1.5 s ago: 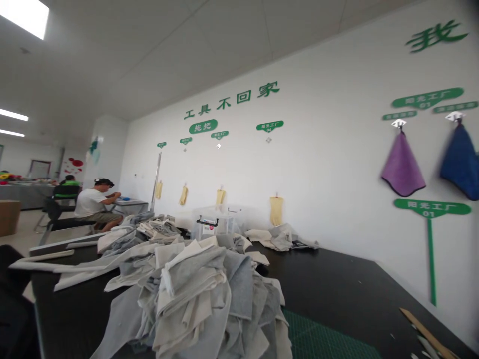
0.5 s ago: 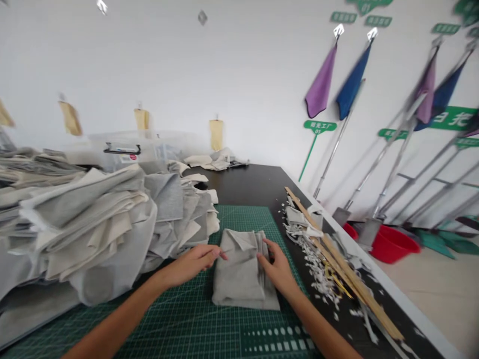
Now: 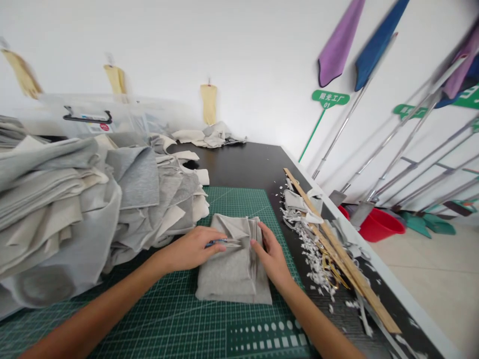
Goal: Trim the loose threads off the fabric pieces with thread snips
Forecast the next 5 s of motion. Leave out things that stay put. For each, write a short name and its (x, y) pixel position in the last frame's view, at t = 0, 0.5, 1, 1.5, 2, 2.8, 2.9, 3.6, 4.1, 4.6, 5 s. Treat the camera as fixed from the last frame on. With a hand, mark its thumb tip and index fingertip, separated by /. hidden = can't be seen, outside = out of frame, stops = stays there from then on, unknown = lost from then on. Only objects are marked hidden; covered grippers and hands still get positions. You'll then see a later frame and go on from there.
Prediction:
left hand: (226, 247)/(231, 244) (217, 250)/(222, 247) (216, 248)/(221, 246) (215, 245)/(220, 240) (215, 247)/(219, 245) (215, 249)/(220, 248) (215, 247)/(219, 244) stops
right hand: (252, 238)/(257, 222) (250, 243)/(256, 225) (241, 257)/(252, 225) (244, 257)/(252, 226) (245, 252)/(251, 228) (246, 251)/(252, 228) (246, 251)/(251, 228) (246, 252)/(251, 229) (246, 252)/(251, 229) (246, 251)/(251, 228) (248, 255)/(252, 231)

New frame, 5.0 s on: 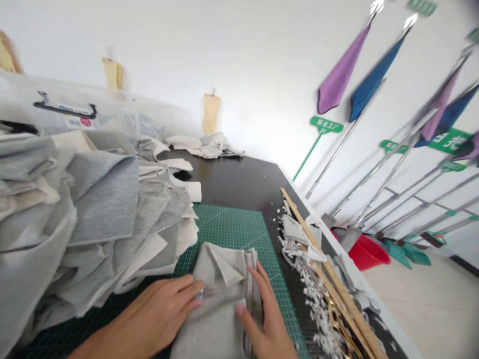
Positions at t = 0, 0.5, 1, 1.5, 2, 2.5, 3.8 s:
thread snips: (205, 293) (207, 294) (209, 294) (211, 294) (209, 291) (205, 281) (199, 275)
folded gray fabric piece: (222, 305) (223, 294) (224, 285) (222, 316) (222, 313) (223, 304) (225, 300)

